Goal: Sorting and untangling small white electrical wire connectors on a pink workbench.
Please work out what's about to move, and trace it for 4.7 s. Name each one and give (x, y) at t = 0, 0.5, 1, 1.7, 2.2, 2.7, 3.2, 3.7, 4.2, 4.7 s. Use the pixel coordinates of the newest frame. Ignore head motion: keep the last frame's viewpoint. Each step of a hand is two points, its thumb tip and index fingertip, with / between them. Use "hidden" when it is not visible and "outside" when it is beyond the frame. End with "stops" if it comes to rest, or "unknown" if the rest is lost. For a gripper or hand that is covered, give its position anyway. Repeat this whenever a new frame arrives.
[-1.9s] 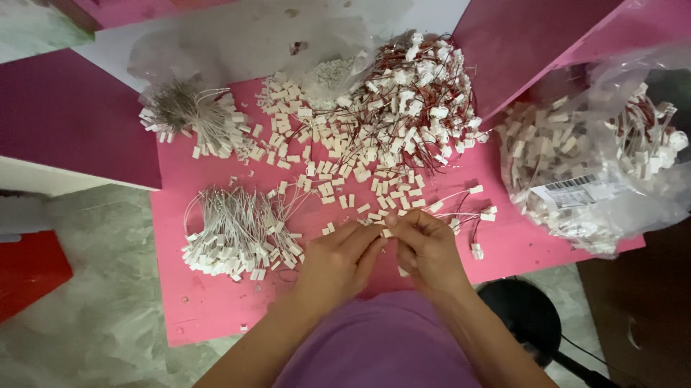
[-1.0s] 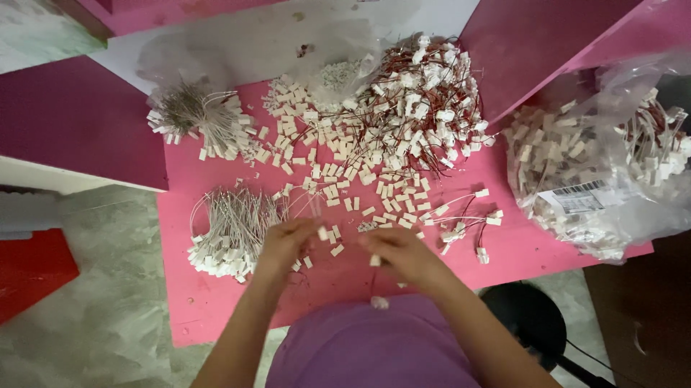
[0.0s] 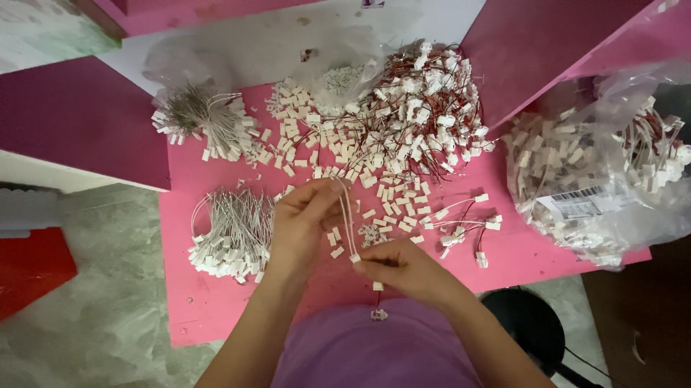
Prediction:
red wire with white plug and sleeve: (378, 296) (407, 261) (404, 268) (400, 261) (395, 262) (406, 255) (415, 256) (417, 265) (416, 256) (408, 256)
white two-wire lead with connector: (349, 228) (385, 234) (383, 245) (389, 232) (388, 232) (395, 230) (408, 240) (409, 249) (401, 237) (399, 234)
left hand: (334, 189)/(344, 185) (386, 234)/(395, 234) (381, 239)/(395, 247) (385, 237)/(389, 239) (378, 238)/(387, 242) (382, 248)/(393, 247) (384, 254)/(383, 240) (383, 257)/(383, 254) (381, 258)/(383, 258) (390, 239)/(396, 242)
right hand: (359, 270)/(361, 278) (405, 217)/(396, 217) (401, 220)/(394, 224) (404, 215)/(402, 220) (403, 218)/(397, 226) (423, 213)/(414, 211) (443, 220)/(432, 222) (445, 224)/(432, 229) (430, 211)/(423, 216) (416, 215)/(413, 221)

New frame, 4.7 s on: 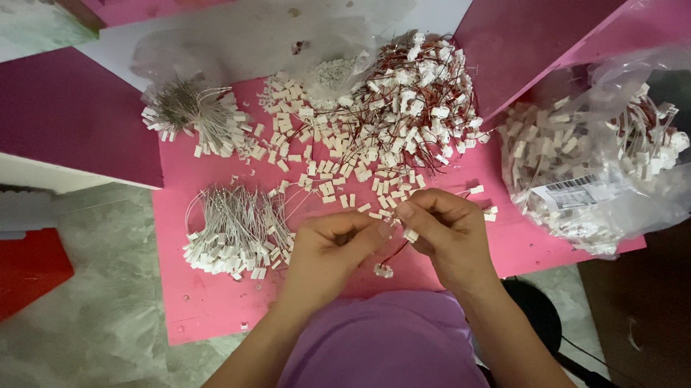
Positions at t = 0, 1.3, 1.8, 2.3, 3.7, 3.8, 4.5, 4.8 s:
red wire with white plug and sleeve: (401, 249) (396, 231) (388, 231) (390, 227) (404, 238) (399, 241) (383, 240) (381, 238)
white two-wire lead with connector: (391, 226) (391, 235) (383, 236) (387, 234) (388, 252) (381, 255) (375, 260) (366, 257)
left hand: (382, 231)/(388, 235) (385, 250)/(387, 257) (378, 242)/(384, 250) (387, 239)/(390, 244) (342, 228)/(342, 230) (343, 228)/(340, 229) (367, 220)/(370, 218) (369, 221)/(373, 211)
right hand: (409, 207)/(405, 214) (400, 207)/(397, 212) (388, 214)/(385, 219) (391, 208)/(385, 218) (409, 217)/(405, 224) (403, 220)/(399, 227) (388, 225)/(383, 232) (385, 218)/(378, 221)

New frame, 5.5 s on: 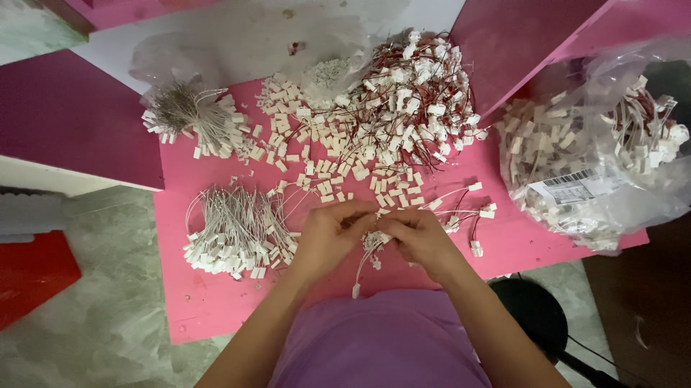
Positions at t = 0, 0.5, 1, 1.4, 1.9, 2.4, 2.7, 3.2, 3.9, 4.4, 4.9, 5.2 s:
red wire with white plug and sleeve: (377, 242) (389, 222) (392, 220) (392, 220) (395, 226) (467, 225) stops
white two-wire lead with connector: (361, 263) (403, 242) (405, 240) (405, 240) (404, 246) (463, 235) hidden hidden hidden hidden hidden hidden
red wire with white plug: hidden hidden hidden hidden hidden hidden hidden hidden (381, 160) (368, 187) (383, 207) (376, 224)
small white connector sleeve: hidden hidden hidden hidden hidden hidden hidden (421, 213) (407, 180) (386, 216) (411, 249) (411, 243)
left hand: (371, 220)/(373, 208) (375, 223)/(380, 209) (382, 222)/(383, 207) (381, 224)/(383, 208) (388, 230)/(388, 214) (385, 265)/(386, 249) (369, 228)/(368, 220) (375, 130)/(372, 130) (371, 156)/(374, 158) (355, 181)/(354, 164) (374, 210)/(384, 207) (374, 199)/(381, 203)
right hand: (381, 224)/(374, 229) (397, 205)/(391, 215) (400, 203)/(404, 215) (399, 204)/(402, 215) (397, 209)/(395, 223) (475, 186)/(490, 183) (428, 168)/(425, 171) (422, 187)/(413, 195) (402, 183)/(409, 159) (394, 210)/(384, 214) (397, 224)/(385, 240) (390, 225)/(380, 231)

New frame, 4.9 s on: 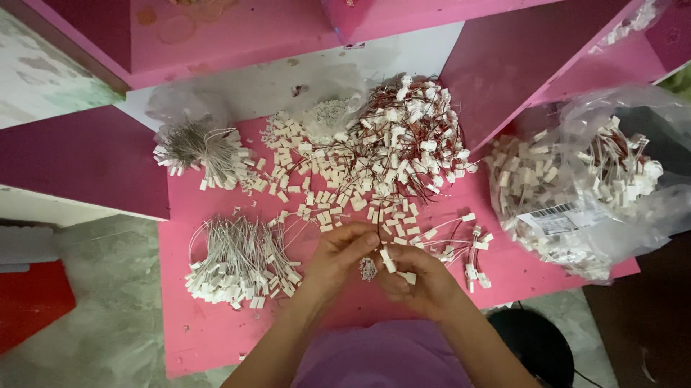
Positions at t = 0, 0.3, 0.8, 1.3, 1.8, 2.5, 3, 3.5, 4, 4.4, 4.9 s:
red wire with white plug: (380, 236) (374, 252) (378, 265) (377, 272) (381, 253) (355, 277) (358, 276) (368, 271) (353, 279) (355, 276) (371, 264)
small white connector sleeve: (407, 276) (406, 270) (405, 260) hidden hidden (384, 252) (398, 250) (392, 255) (386, 260) stops
left hand: (372, 239)/(381, 236) (371, 229)/(378, 232) (387, 255)/(392, 259) (388, 266)/(393, 276) (374, 260)/(383, 259) (369, 260)/(376, 266) (366, 274)/(370, 280) (367, 279)/(366, 287) (365, 272)/(365, 281) (370, 270)/(371, 279) (371, 266)/(370, 273)
right hand: (394, 251)/(382, 267) (387, 252)/(378, 259) (408, 241)/(403, 246) (401, 245)/(399, 254) (401, 238)/(394, 244) (386, 261)/(377, 240) (401, 264)/(391, 245) (406, 253)/(385, 247) (396, 262)/(379, 258) (386, 264)/(371, 258) (389, 263)/(375, 260)

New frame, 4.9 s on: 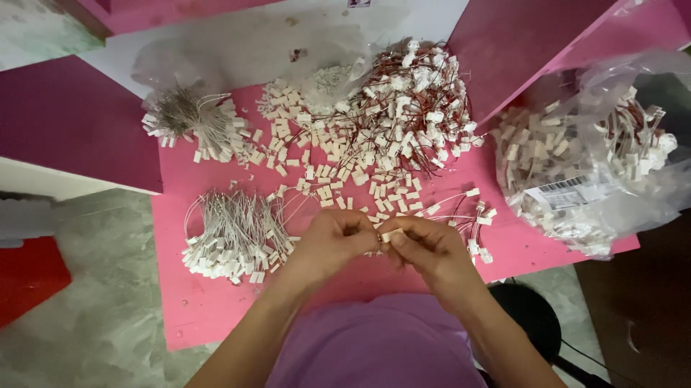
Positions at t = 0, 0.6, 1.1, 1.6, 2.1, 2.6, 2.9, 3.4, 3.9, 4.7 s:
red wire with white plug: (376, 239) (397, 232) (370, 242) (387, 229) (384, 226) (386, 225) (385, 228) (375, 241) (388, 251) (350, 278)
small white connector sleeve: (392, 235) (417, 227) (380, 225) (388, 222) (392, 216) (394, 216) (392, 220) (379, 233) (408, 232) (354, 256)
left hand: (376, 241)/(375, 248) (344, 233)/(342, 232) (363, 225)/(362, 221) (380, 225)/(385, 213) (381, 226)/(380, 210) (384, 227)/(381, 211) (385, 230)/(382, 215) (365, 237)/(366, 227) (292, 205)/(292, 206) (243, 192)/(248, 193)
right hand: (395, 238)/(381, 235) (424, 223)/(414, 219) (384, 231)/(385, 245) (392, 220)/(387, 230) (404, 208)/(396, 208) (407, 206)/(401, 210) (405, 210)/(399, 212) (389, 225)/(382, 229) (408, 212)/(404, 227) (338, 241)/(333, 227)

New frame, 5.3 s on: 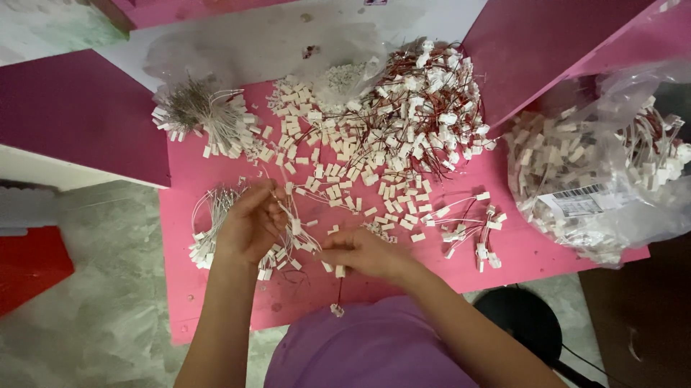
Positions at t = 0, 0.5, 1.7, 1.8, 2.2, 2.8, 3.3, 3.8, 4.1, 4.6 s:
red wire with white plug: (340, 291) (344, 281) (388, 286) (388, 297) (409, 262) (404, 259) (400, 262) (400, 236) stops
small white connector sleeve: (340, 271) (348, 250) (388, 260) (385, 272) (420, 233) (417, 236) (414, 238) (413, 221) (412, 228) (407, 228)
white two-wire lead with connector: (290, 213) (324, 230) (361, 228) (354, 227) (355, 268) (369, 269) (388, 221) (400, 233) stops
left hand: (266, 186)/(270, 183) (317, 208)/(325, 207) (354, 206)/(360, 210) (345, 196)/(352, 196) (385, 232)/(389, 234) (381, 237)/(391, 244) (383, 230)/(388, 228) (388, 250)/(384, 253) (386, 252)/(386, 254) (388, 246)/(380, 250)
right hand: (323, 256)/(320, 260) (333, 239)/(327, 249) (367, 241)/(359, 244) (364, 255)/(355, 255) (407, 205)/(395, 203) (404, 211)/(398, 213) (403, 212)/(398, 217) (419, 196)/(406, 212) (415, 202)/(406, 222) (406, 208)/(401, 227)

